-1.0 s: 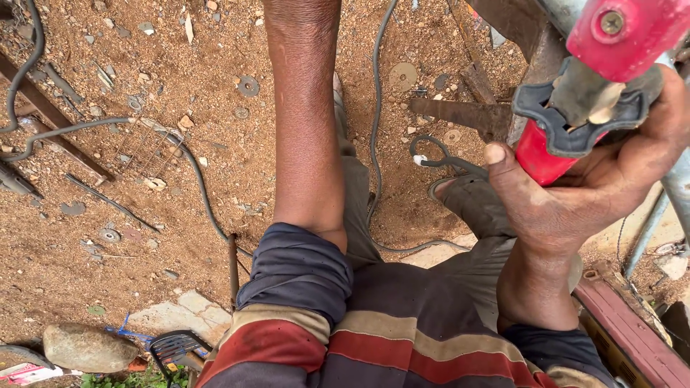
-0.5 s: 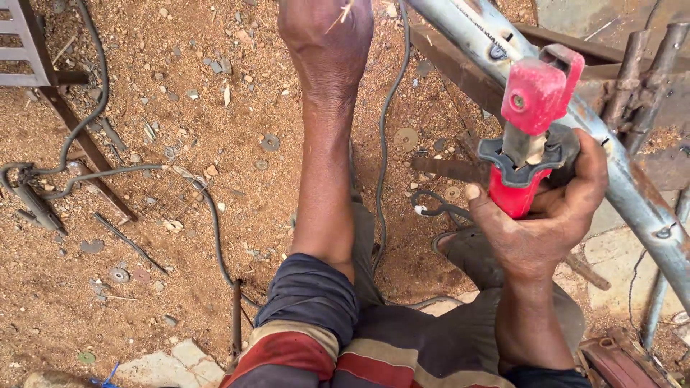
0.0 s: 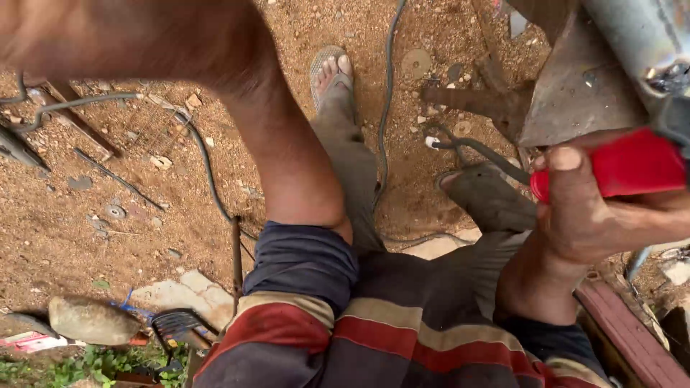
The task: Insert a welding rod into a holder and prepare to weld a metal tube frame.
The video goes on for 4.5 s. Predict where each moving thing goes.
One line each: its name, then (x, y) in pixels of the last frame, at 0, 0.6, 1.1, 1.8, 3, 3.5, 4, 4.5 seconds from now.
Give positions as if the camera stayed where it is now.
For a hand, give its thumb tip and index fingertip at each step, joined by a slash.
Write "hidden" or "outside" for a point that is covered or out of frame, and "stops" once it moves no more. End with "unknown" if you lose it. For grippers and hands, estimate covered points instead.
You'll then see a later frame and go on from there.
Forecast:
red electrode holder: (652, 156) (596, 164) (629, 162) (670, 152) (625, 92) (618, 92) (617, 92) (633, 105)
left hand: (378, 22)/(374, 24) outside outside (578, 354)/(493, 190) (557, 251)/(540, 165) (554, 257)/(532, 181) (553, 258)/(528, 182) (563, 239)/(535, 153)
right hand: (521, 168)/(663, 143) (523, 202)/(659, 147) (532, 199)/(679, 159) (545, 202)/outside (543, 163)/outside (538, 170)/(674, 107) (534, 162)/(674, 103) (546, 153)/(580, 145)

